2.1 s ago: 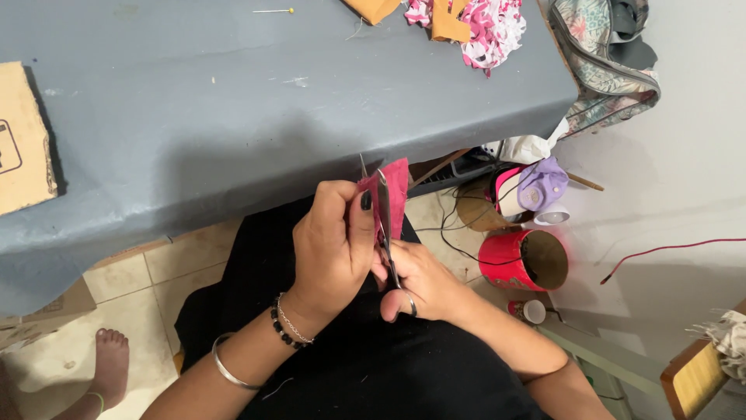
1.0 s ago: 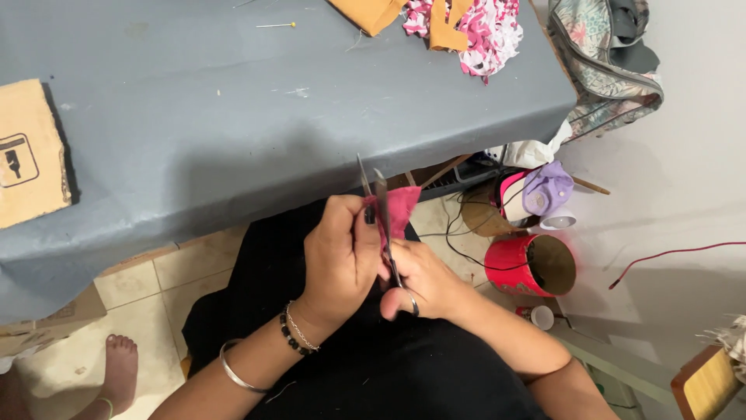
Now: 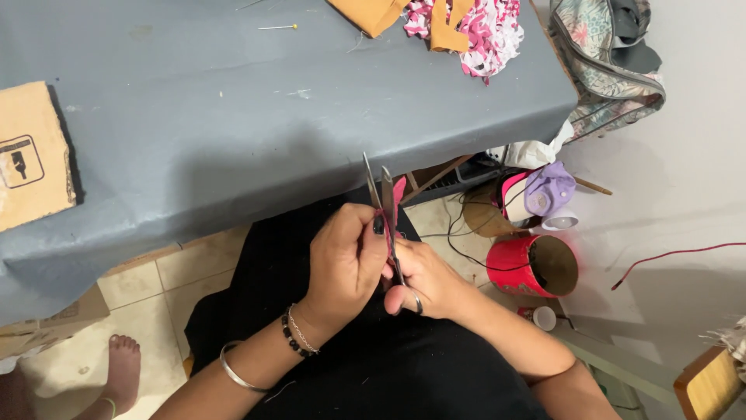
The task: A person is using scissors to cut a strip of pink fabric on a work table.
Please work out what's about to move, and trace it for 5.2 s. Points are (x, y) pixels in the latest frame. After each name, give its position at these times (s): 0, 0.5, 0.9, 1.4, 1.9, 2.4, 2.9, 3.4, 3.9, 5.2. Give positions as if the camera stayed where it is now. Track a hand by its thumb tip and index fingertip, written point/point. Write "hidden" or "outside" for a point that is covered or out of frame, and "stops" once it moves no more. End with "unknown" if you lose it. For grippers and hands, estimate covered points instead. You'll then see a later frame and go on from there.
metal scissors: (390, 233) (394, 242) (401, 245) (431, 283) (441, 213) (393, 234) (518, 218) (478, 235) (537, 193) (438, 233)
wide pink fabric strip: (397, 196) (411, 226) (416, 238) (423, 236) (396, 256) (389, 248) (462, 229) (467, 203) (433, 231) (411, 202)
long thin pink fabric scrap: hidden hidden hidden hidden hidden (356, 254) (395, 250) (409, 262) stops
left hand: (375, 221)/(381, 227) (380, 233)/(400, 243) (386, 235)/(405, 245) (413, 243)/(421, 246) (390, 239)/(413, 217) (344, 258)/(342, 227) (375, 264)/(388, 237) (477, 178)/(487, 185) (445, 227)/(453, 222) (432, 198)/(435, 199)
right hand: (395, 313)/(389, 277) (408, 322)/(387, 284) (432, 318)/(393, 289) (454, 362)/(411, 324) (418, 261)/(404, 222) (395, 260)/(402, 238) (452, 245)/(469, 235) (432, 271)/(441, 247) (460, 224)/(461, 229) (431, 302)/(426, 270)

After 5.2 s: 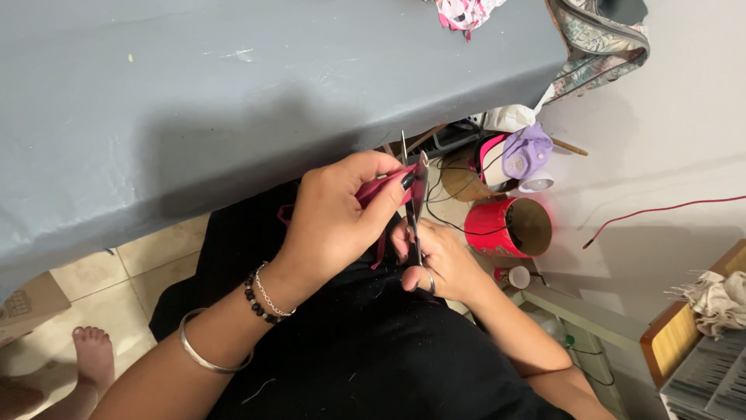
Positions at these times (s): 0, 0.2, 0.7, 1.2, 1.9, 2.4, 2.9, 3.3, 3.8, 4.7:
metal scissors: (415, 216) (414, 215) (413, 212) (412, 213) (402, 219) (388, 223) (469, 161) (585, 137) (589, 128) (530, 148)
wide pink fabric strip: (382, 188) (387, 180) (397, 183) (396, 185) (387, 220) (369, 227) (391, 231) (429, 207) (436, 219) (381, 175)
left hand: (406, 182)/(410, 183) (399, 170)/(403, 181) (392, 162)/(396, 182) (393, 164)/(394, 188) (378, 196)/(383, 210) (358, 206)/(370, 213) (392, 221)/(406, 168) (353, 274)/(377, 275) (346, 293)/(382, 290) (395, 209)/(384, 136)
right hand: (409, 293)/(402, 255) (405, 290)/(406, 256) (403, 282)/(409, 259) (403, 285)/(412, 264) (407, 299)/(404, 266) (399, 301)/(401, 276) (403, 214)/(408, 211) (495, 148)/(498, 154) (523, 140)/(524, 150) (430, 199)/(436, 202)

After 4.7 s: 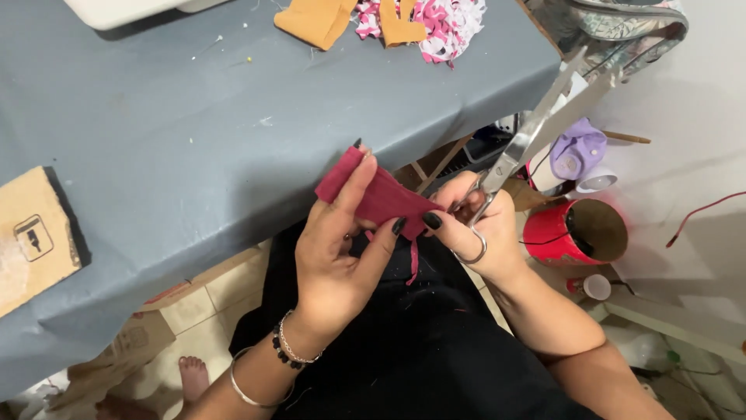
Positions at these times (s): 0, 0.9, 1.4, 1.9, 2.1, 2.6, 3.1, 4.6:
metal scissors: (515, 152) (505, 174) (415, 204) (414, 205) (413, 206) (416, 203) (422, 208) (483, 175)
wide pink fabric strip: (379, 196) (371, 179) (375, 159) (374, 163) (371, 165) (367, 167) (367, 178) (403, 210)
left hand: (391, 222)/(369, 164) (388, 192)/(370, 143) (389, 171)/(365, 122) (390, 174)/(363, 132) (389, 173)/(361, 131) (386, 174)/(357, 132) (387, 186)/(364, 141) (408, 230)/(417, 185)
right hand: (430, 211)/(438, 213) (446, 231)/(441, 211) (414, 281)/(400, 245) (412, 277)/(408, 249) (410, 278)/(410, 250) (412, 273)/(418, 255) (418, 284)/(427, 263) (430, 222)/(426, 217)

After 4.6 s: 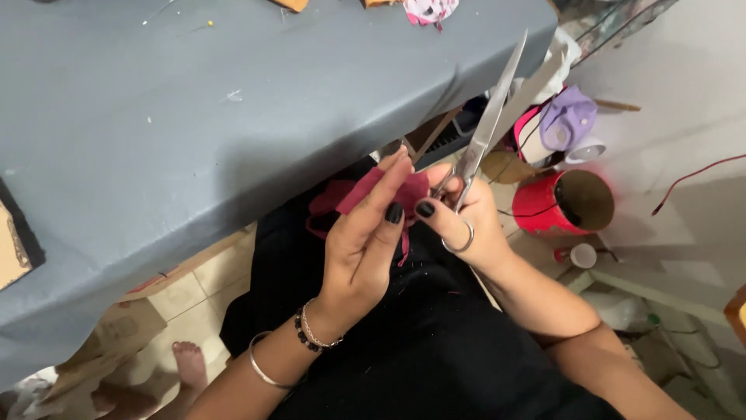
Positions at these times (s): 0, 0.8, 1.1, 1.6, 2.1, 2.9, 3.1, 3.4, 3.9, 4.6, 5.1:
metal scissors: (476, 149) (429, 207) (422, 208) (420, 206) (422, 208) (428, 216) (427, 214) (426, 210) (428, 213) (439, 219) (442, 225)
wide pink fabric strip: (390, 190) (365, 146) (367, 148) (364, 153) (360, 157) (373, 171) (370, 170) (368, 165) (370, 161) (368, 156) (383, 171)
left hand: (396, 213)/(404, 163) (390, 169)/(346, 96) (387, 172)/(357, 100) (386, 179)/(352, 109) (382, 184)/(336, 102) (398, 195)/(364, 122) (395, 199)/(359, 120) (392, 197)/(351, 111) (383, 202)/(367, 102) (395, 199)/(379, 100) (405, 205)/(402, 117)
right hand: (420, 202)/(415, 196) (453, 279)/(410, 250) (437, 287)/(415, 253) (429, 284)/(414, 255) (431, 280)/(421, 257) (441, 294)/(420, 256) (437, 288)/(423, 259) (436, 288)/(428, 261) (439, 292)/(438, 265) (445, 293)/(444, 268) (449, 293)/(435, 265)

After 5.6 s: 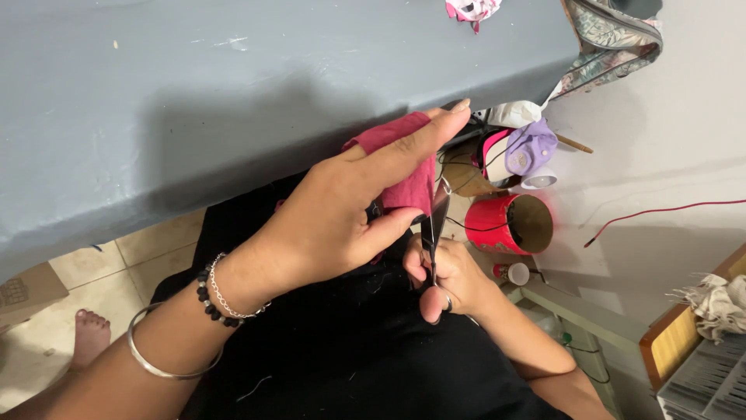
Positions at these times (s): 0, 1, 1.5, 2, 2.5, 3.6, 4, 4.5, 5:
metal scissors: (434, 236) (427, 248) (428, 251) (422, 258) (424, 260) (423, 268) (424, 266) (421, 264) (428, 256)
wide pink fabric strip: (406, 175) (397, 192) (383, 192) (396, 210) (388, 215) (394, 220) (393, 225) (382, 204) (368, 194)
left hand: (402, 213)/(455, 112) (381, 233)/(459, 152) (386, 232)/(437, 164) (383, 245)/(449, 186) (365, 242)/(452, 191) (365, 256)/(452, 209) (365, 254)/(452, 207) (373, 247)/(430, 188) (356, 222)/(409, 170)
right hand: (439, 308)/(423, 277) (444, 320)/(443, 290) (451, 324)/(448, 294) (450, 325)/(442, 292) (451, 326)/(449, 294) (451, 328)/(449, 296) (451, 329)/(449, 295) (451, 330)/(453, 296) (455, 320)/(452, 291)

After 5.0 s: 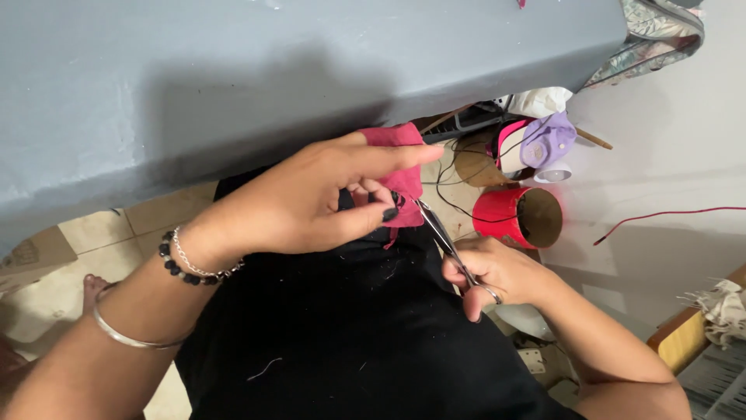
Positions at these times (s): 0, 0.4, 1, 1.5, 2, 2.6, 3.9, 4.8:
metal scissors: (446, 245) (445, 244) (437, 235) (440, 226) (430, 226) (428, 231) (432, 224) (435, 222)
wide pink fabric strip: (399, 177) (404, 175) (411, 169) (413, 167) (403, 162) (401, 162) (408, 166) (406, 168)
left hand: (385, 206)/(445, 155) (392, 205)/(445, 148) (411, 208)/(431, 130) (420, 206)/(430, 129) (414, 195)/(412, 119) (411, 195)/(409, 115) (413, 199)/(416, 128) (416, 195)/(413, 131)
right hand: (471, 312)/(467, 282) (468, 311)/(461, 281) (446, 298)/(428, 265) (451, 300)/(424, 266) (437, 298)/(419, 262) (435, 302)/(420, 264) (435, 296)/(421, 261) (438, 291)/(427, 267)

